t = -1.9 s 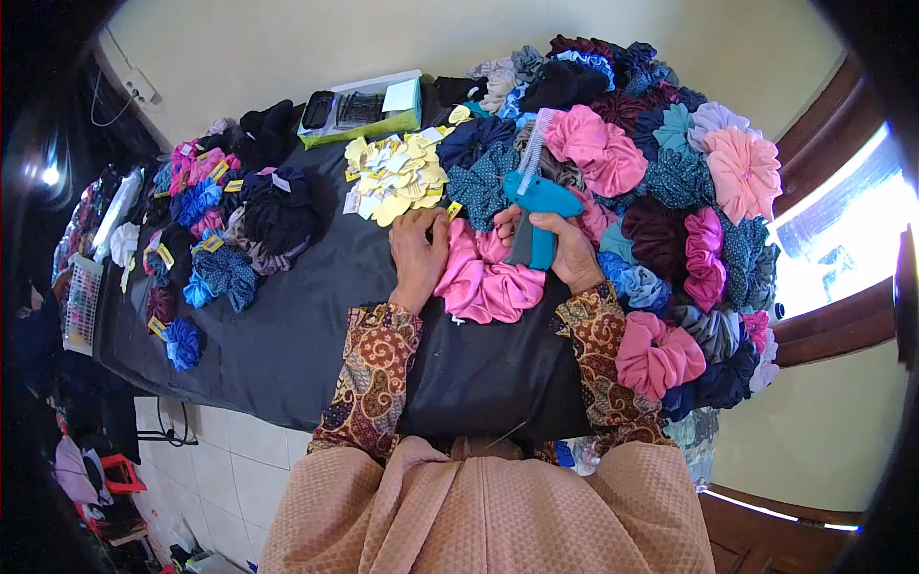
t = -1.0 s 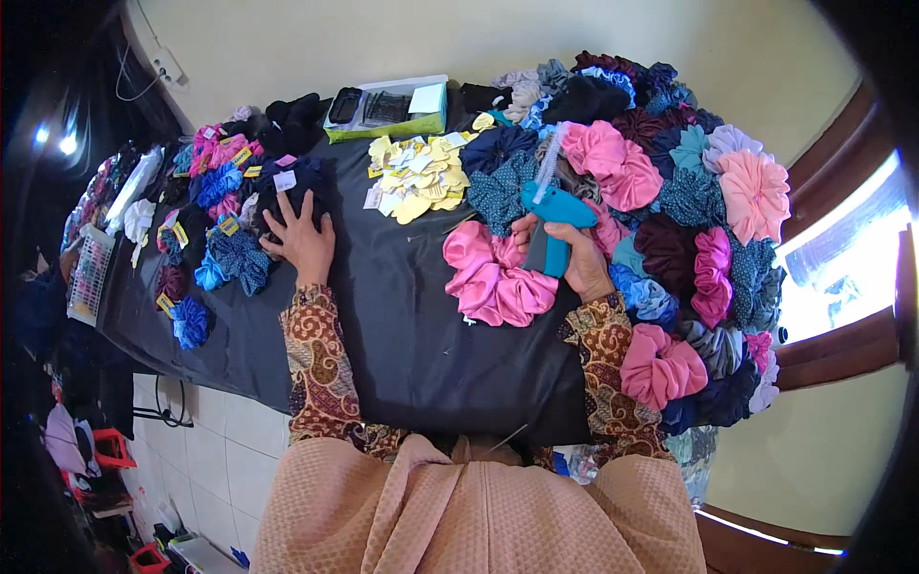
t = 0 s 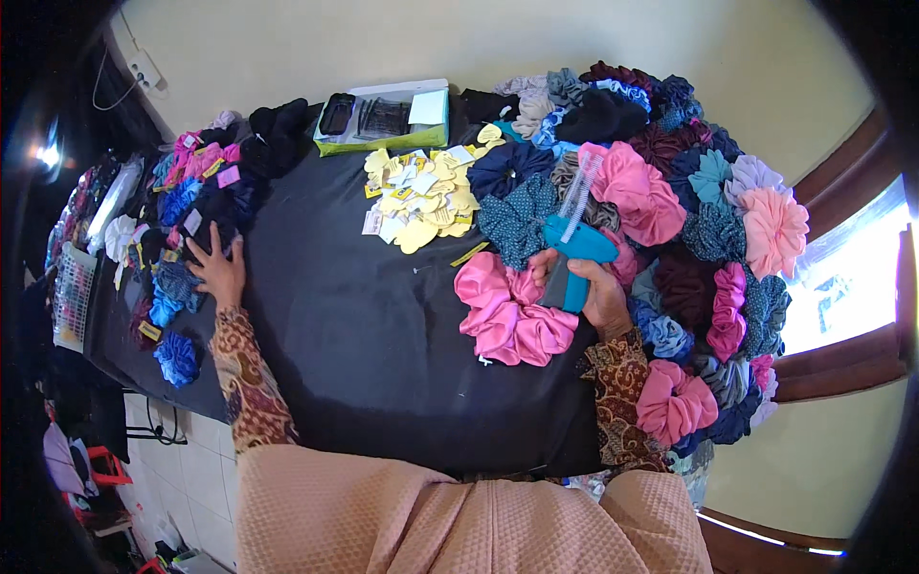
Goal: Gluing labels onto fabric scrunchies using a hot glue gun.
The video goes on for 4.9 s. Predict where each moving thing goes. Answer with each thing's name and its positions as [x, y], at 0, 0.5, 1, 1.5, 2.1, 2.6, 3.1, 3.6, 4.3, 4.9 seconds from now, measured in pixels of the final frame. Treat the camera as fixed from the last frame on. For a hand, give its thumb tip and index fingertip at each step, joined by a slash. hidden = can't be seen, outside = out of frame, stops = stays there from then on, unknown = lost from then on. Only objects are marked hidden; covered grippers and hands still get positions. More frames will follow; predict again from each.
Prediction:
teal tagging gun: [577, 248] [575, 247] [569, 248] [570, 248] [600, 239] [558, 257] [560, 253] [551, 258] stops
yellow and white paper label: [468, 254] [468, 254] [468, 254] [468, 254] [466, 261] [464, 266] [441, 236] [486, 253] [487, 255] [494, 261]
bunch of tagged multicolored scrunchies: [195, 222] [186, 225] [176, 212] [185, 209] [193, 224] stops
small blue satin scrunchie: [177, 359] [167, 360] [142, 303] [157, 317] stops
left hand: [236, 240]/[213, 221] [196, 300]/[159, 317] [175, 265]/[148, 276] [212, 239]/[193, 219] [489, 267]/[476, 242] [469, 264]/[471, 242] [436, 239]/[444, 228] [472, 253]/[482, 241] [484, 259]/[480, 243] [494, 265]/[492, 249]
right hand: [572, 262]/[546, 254] [569, 260]/[543, 254] [562, 260]/[538, 254] [563, 261]/[536, 256] [599, 250]/[569, 238] [551, 272]/[526, 250] [550, 267]/[530, 250] [542, 272]/[525, 258] stops

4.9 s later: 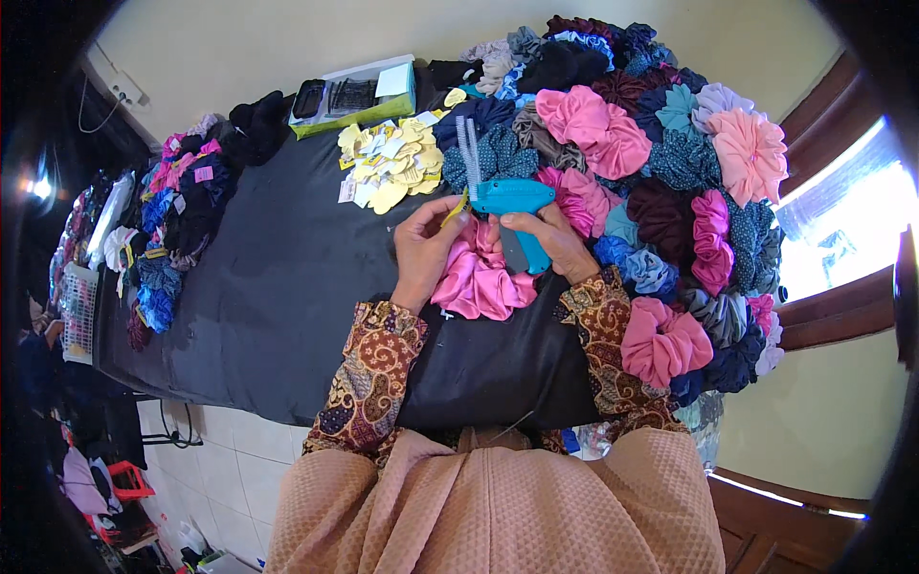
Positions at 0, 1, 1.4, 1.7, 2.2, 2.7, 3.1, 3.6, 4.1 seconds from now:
teal tagging gun: [515, 202] [516, 205] [512, 206] [505, 209] stops
left hand: [465, 216]/[461, 201] [450, 208]/[452, 206] [452, 209]/[448, 206] [450, 211]/[446, 208] [443, 212]/[442, 206] [443, 208]/[443, 205] [446, 210]/[445, 208] [447, 212]/[446, 204] [450, 211]/[449, 201]
right hand: [505, 216]/[494, 209] [507, 218]/[496, 219] [502, 220]/[493, 219] [494, 223]/[486, 218] stops

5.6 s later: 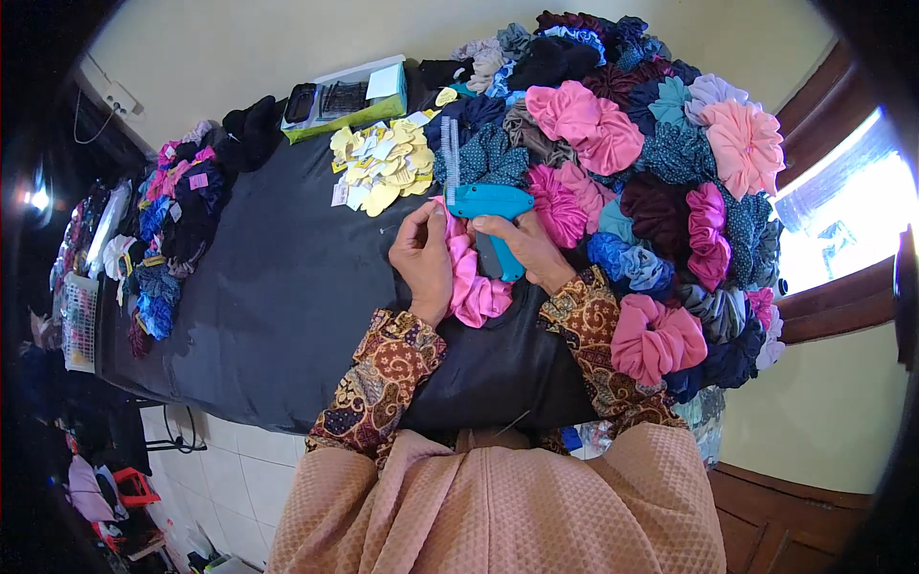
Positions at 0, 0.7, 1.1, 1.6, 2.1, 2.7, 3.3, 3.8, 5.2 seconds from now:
teal tagging gun: [492, 207] [499, 199] [499, 202] [500, 202] [495, 207] [499, 204] [518, 194] [507, 203] [508, 204]
pink satin scrunchie: [472, 277] [477, 278] [478, 279] [478, 279] [477, 282] [473, 275] [456, 255] [463, 259] [467, 269]
left hand: [437, 210]/[436, 203] [451, 211]/[450, 191] [450, 215]/[447, 193] [448, 215]/[449, 195] [443, 215]/[446, 198] [439, 209]/[439, 198] [401, 204]/[410, 199] [423, 206]/[427, 196] [436, 207]/[433, 193]
right hand: [479, 219]/[468, 205] [487, 209]/[476, 204] [480, 207]/[471, 210] [479, 210]/[473, 216] [472, 214]/[470, 224] [481, 213]/[475, 219] [504, 193]/[491, 209] [491, 209]/[483, 221] [492, 210]/[484, 226]

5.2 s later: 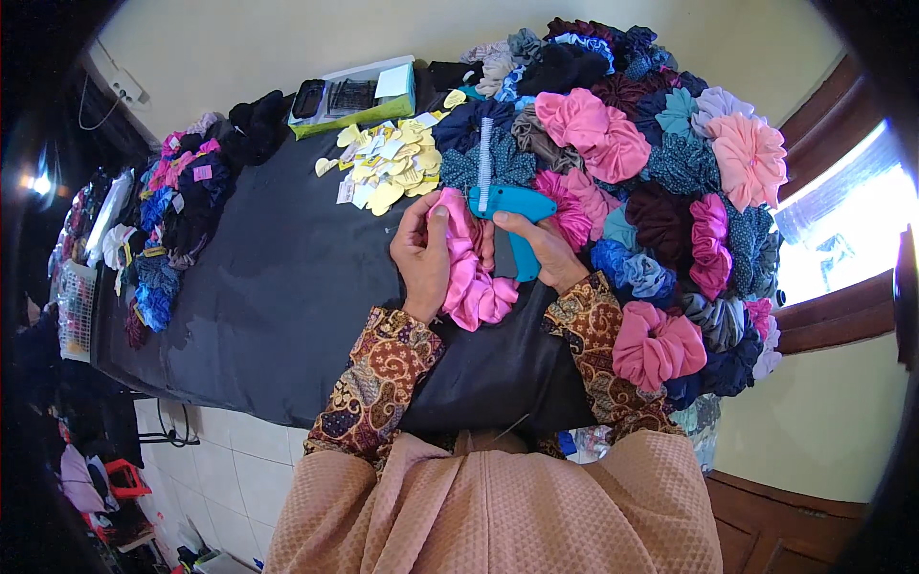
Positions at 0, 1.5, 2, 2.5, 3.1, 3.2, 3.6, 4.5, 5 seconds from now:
teal tagging gun: [514, 208] [504, 212] [506, 211] [502, 213] [498, 214] [500, 214] [504, 210] [533, 197] [539, 192]
left hand: [443, 208]/[440, 195] [449, 217]/[456, 207] [451, 214]/[454, 196] [448, 216]/[452, 200] [447, 214]/[447, 196] [449, 214]/[449, 196] [451, 212]/[451, 204] [430, 208]/[430, 199] [462, 267]/[476, 234]
right hand: [498, 214]/[490, 229] [480, 223]/[473, 215] [482, 221]/[475, 215] [477, 222]/[471, 214] [471, 224]/[466, 211] [475, 221]/[469, 204] [481, 220]/[470, 213] [518, 189]/[501, 204] [526, 184]/[508, 199]

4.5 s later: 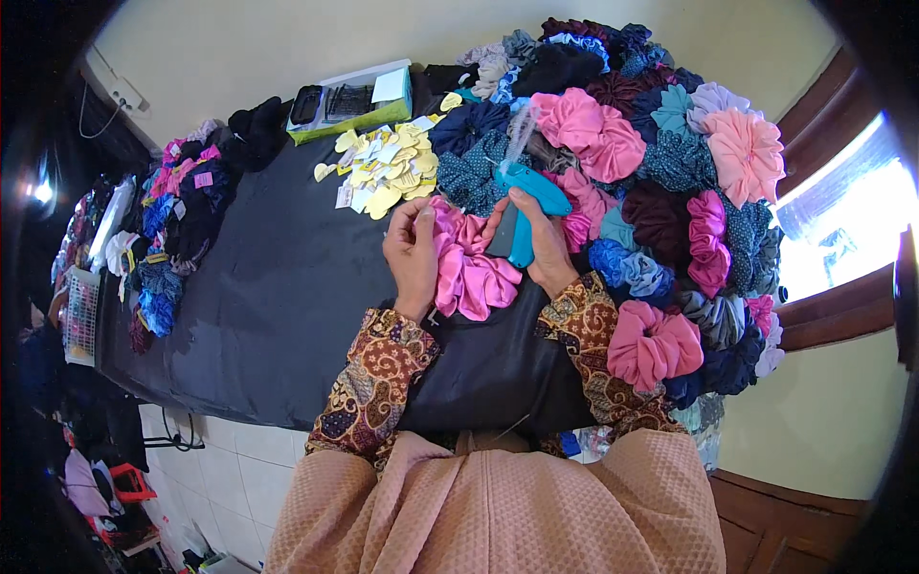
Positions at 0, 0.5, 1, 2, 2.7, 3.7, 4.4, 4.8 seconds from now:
teal tagging gun: [530, 198] [535, 193] [538, 191] [559, 190] [550, 194] [532, 202] [528, 201] [518, 203]
pink satin scrunchie: [471, 264] [478, 274] [171, 168] [159, 208] stops
teal polka-dot scrunchie: [472, 174] [472, 174] [472, 174] [481, 165] [464, 255] stops
white printed paper label: [343, 197] [343, 197] [343, 197] [343, 197] [343, 197] [350, 196] [348, 180] [456, 190]
left hand: [427, 211]/[427, 202] [461, 269]/[473, 236] [177, 207]/[193, 182] [505, 186]/[495, 168] [412, 201]/[405, 193] [364, 205]/[338, 188] [343, 184]/[338, 176] [440, 190]/[441, 181]
right hand: [514, 191]/[498, 205] [523, 185]/[505, 200] [525, 183]/[507, 198] [566, 190]/[533, 205] [556, 193]/[523, 210] [527, 206]/[504, 225] [522, 207]/[500, 224] [500, 211]/[490, 221]

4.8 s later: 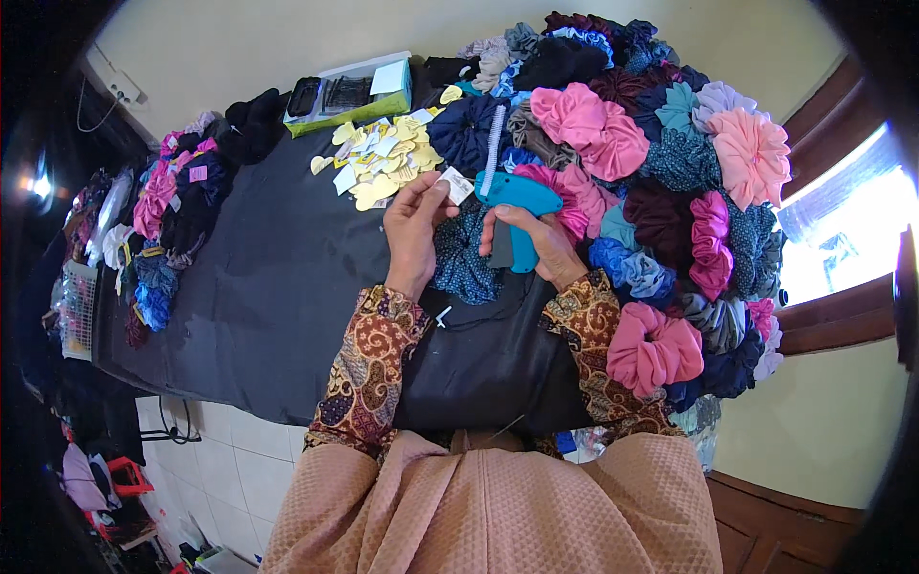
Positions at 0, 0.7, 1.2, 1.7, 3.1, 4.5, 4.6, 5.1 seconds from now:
white printed paper label: [455, 185] [454, 185] [450, 188] [457, 192] [486, 183] hidden hidden hidden
left hand: [439, 184]/[440, 175] [450, 194]/[442, 170] [447, 192]/[437, 173] [450, 194]/[445, 174] [442, 208]/[443, 197] [442, 201]/[436, 188] [444, 202]/[438, 188] [438, 196]/[435, 193]
right hand: [499, 207]/[489, 217] [496, 208]/[488, 218] [494, 209]/[487, 218] [492, 209]/[487, 218] [518, 202]/[499, 218] [505, 212]/[492, 224] stops

